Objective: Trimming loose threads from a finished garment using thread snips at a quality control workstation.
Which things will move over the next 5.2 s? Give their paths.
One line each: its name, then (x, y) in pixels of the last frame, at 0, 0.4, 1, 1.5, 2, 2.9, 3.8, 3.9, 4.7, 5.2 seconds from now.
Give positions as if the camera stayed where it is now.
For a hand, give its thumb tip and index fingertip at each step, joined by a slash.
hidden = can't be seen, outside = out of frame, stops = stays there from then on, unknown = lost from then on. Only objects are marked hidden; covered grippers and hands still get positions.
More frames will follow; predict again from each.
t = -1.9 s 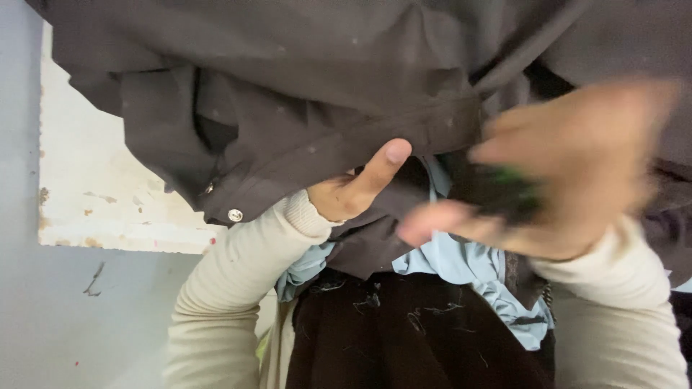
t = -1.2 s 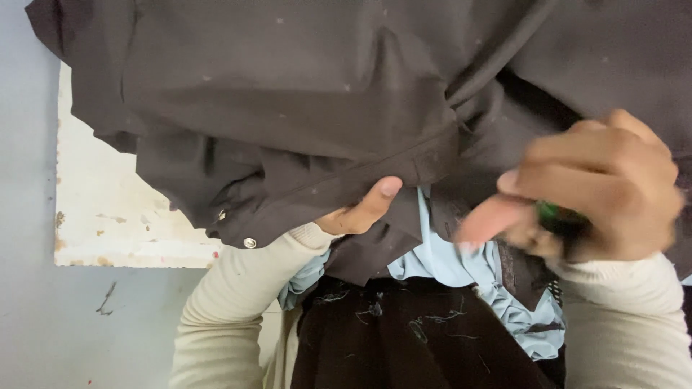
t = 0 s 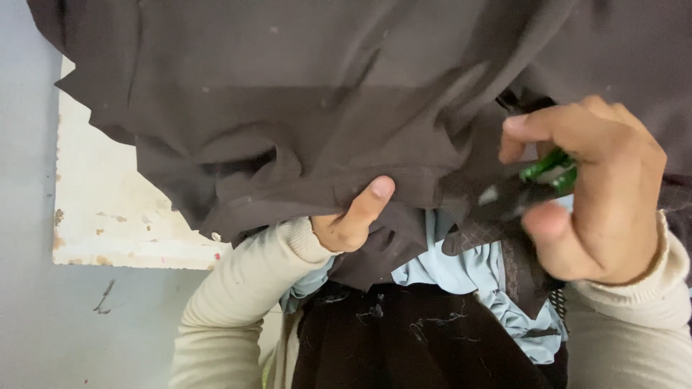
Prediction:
green and black thread snips: (535, 184) (460, 197) (579, 150) outside outside outside outside outside outside outside
brown shirt with light blue lining: (346, 113) (341, 115) (412, 59) outside (485, 27) (501, 25) (542, 19) (534, 21) (534, 19) (551, 19)
left hand: (389, 181)/(387, 146) (385, 181)/(375, 150) (444, 326)/(447, 319) outside/(679, 205) (611, 180)/(555, 201) (625, 160)/(589, 205) (636, 166)/(609, 192) (624, 164)/(614, 192) (669, 259)/(633, 199) (668, 262)/(615, 248)
right hand: (528, 230)/(514, 132) (467, 183)/(464, 175) (510, 163)/(509, 162) outside (690, 146)/(653, 150) (668, 126)/(669, 143) outside outside (573, 200)/outside (643, 193)/(628, 179)

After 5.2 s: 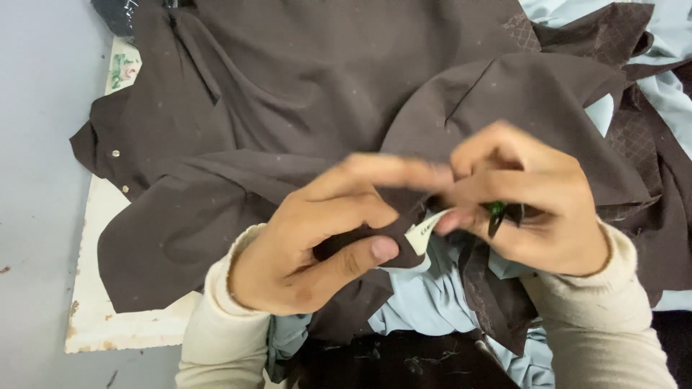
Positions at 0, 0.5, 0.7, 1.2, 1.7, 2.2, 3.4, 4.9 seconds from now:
green and black thread snips: (496, 214) (546, 215) (480, 208) (485, 210) (466, 205) (493, 208) (498, 214) (491, 189)
brown shirt with light blue lining: (346, 130) (338, 131) (350, 129) (340, 133) (342, 133) (339, 135) (321, 139) (330, 112)
left hand: (386, 239)/(402, 243) (410, 223)/(402, 234) (419, 222)/(412, 230) (415, 221)/(409, 226) (420, 220)/(414, 224) (427, 246)/(407, 230) (397, 227)/(399, 215) (132, 167)/(160, 189)
right hand: (457, 212)/(452, 205) (530, 241)/(519, 177) (496, 190)/(489, 185) (502, 205)/(488, 192) (475, 193)/(477, 193) (478, 204)/(464, 188) (435, 205)/(431, 176) (440, 165)/(458, 143)

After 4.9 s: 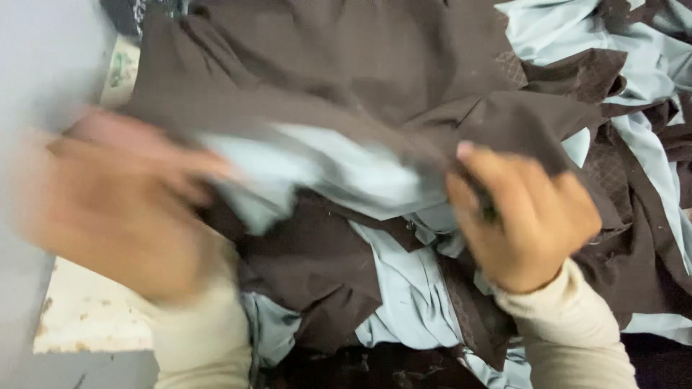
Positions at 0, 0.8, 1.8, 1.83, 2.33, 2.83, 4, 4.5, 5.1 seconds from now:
green and black thread snips: (487, 205) (598, 228) (507, 235) (514, 232) (498, 235) (615, 242) hidden (452, 262) (469, 244)
brown shirt with light blue lining: (346, 124) (346, 135) (352, 135) (352, 135) (358, 143) (332, 120) (331, 217) (330, 208) (331, 159)
left hand: (158, 161)/(181, 184) (433, 250)/(375, 273) (434, 288)/(427, 181) (439, 273)/(430, 198) (421, 246)/(427, 265) (404, 240)/(407, 172) (198, 128)/(185, 97) (281, 232)/(309, 215) (381, 262)/(371, 236)
right hand: (441, 181)/(458, 162) (603, 181)/(582, 169) (447, 234)/(448, 218) (453, 231)/(451, 215) (496, 223)/(495, 208) (458, 260)/(431, 218) unknown

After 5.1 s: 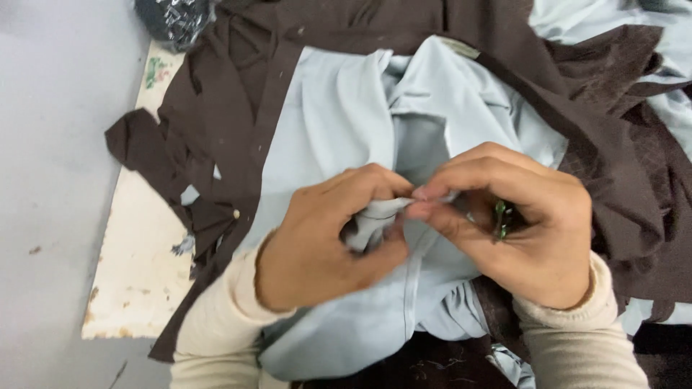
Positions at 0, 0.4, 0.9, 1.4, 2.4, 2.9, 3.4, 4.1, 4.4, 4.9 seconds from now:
green and black thread snips: (503, 219) (521, 164) (472, 179) (514, 205) (539, 203) (470, 180) (477, 180) (463, 180) (452, 183) (455, 187)
brown shirt with light blue lining: (362, 140) (367, 129) (366, 134) (365, 134) (344, 139) stops
left hand: (412, 240)/(403, 214) (407, 235)/(355, 220) (418, 233)/(372, 222) (406, 213)/(358, 206) (391, 207)/(343, 208) (393, 203)/(340, 203) (396, 201)/(344, 204) (394, 200)/(342, 203) (397, 198)/(349, 200) (395, 197)/(371, 184)
right hand: (415, 211)/(422, 196) (533, 186)/(511, 126) (457, 182)/(508, 132) (437, 214)/(448, 169) (506, 204)/(504, 172) (461, 168)/(470, 159) (471, 163)/(482, 158) (457, 172)/(465, 158) (445, 175)/(454, 161) (458, 168)/(461, 158)

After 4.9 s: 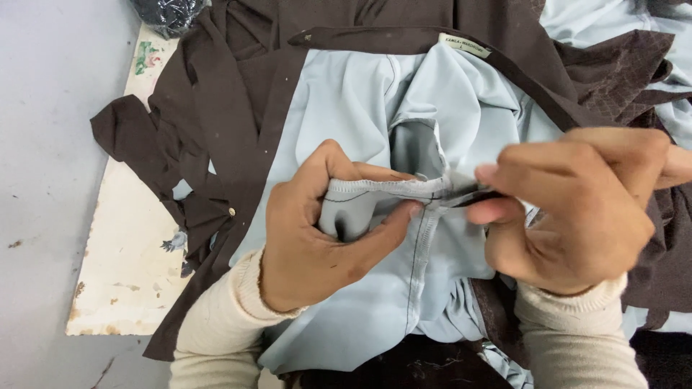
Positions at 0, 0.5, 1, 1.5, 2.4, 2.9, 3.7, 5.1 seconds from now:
green and black thread snips: (476, 197) (502, 195) (501, 289) (603, 184) (460, 205) (459, 208) (523, 222) (410, 170)
brown shirt with light blue lining: (365, 140) (369, 142) (368, 144) (363, 147) (356, 146) (353, 143) (341, 152) (349, 152)
left hand: (417, 209)/(392, 193) (397, 217)/(404, 212) (374, 230)/(386, 240) (368, 227)/(375, 238) (372, 214)/(365, 234) (367, 210)/(364, 228) (365, 200)/(357, 225) (373, 198)/(373, 186)
right hand: (480, 177)/(485, 166) (462, 199)/(446, 192) (430, 231)/(424, 230) (577, 256)/(537, 214) (446, 202)/(450, 191) (455, 206)/(469, 179) (464, 232)/(456, 179) (410, 171)/(399, 162)

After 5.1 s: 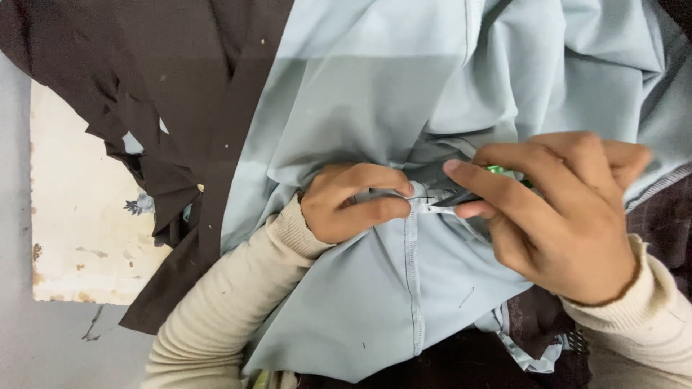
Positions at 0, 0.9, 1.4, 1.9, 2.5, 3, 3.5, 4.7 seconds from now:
green and black thread snips: (476, 186) (498, 205) outside outside outside (594, 221) hidden hidden
brown shirt with light blue lining: (373, 130) (375, 134) (384, 204) (393, 232) (390, 235) (404, 186) (465, 286) (338, 306)
left hand: (403, 206)/(406, 190) (394, 197)/(414, 237) (438, 355)/(379, 376) (424, 383)/outside outside (373, 299)/(345, 220) (350, 384)/(254, 373) outside
right hand: (475, 189)/(457, 167) (449, 187)/(448, 183) (466, 355)/(474, 338) outside outside (573, 199)/(594, 187) unknown

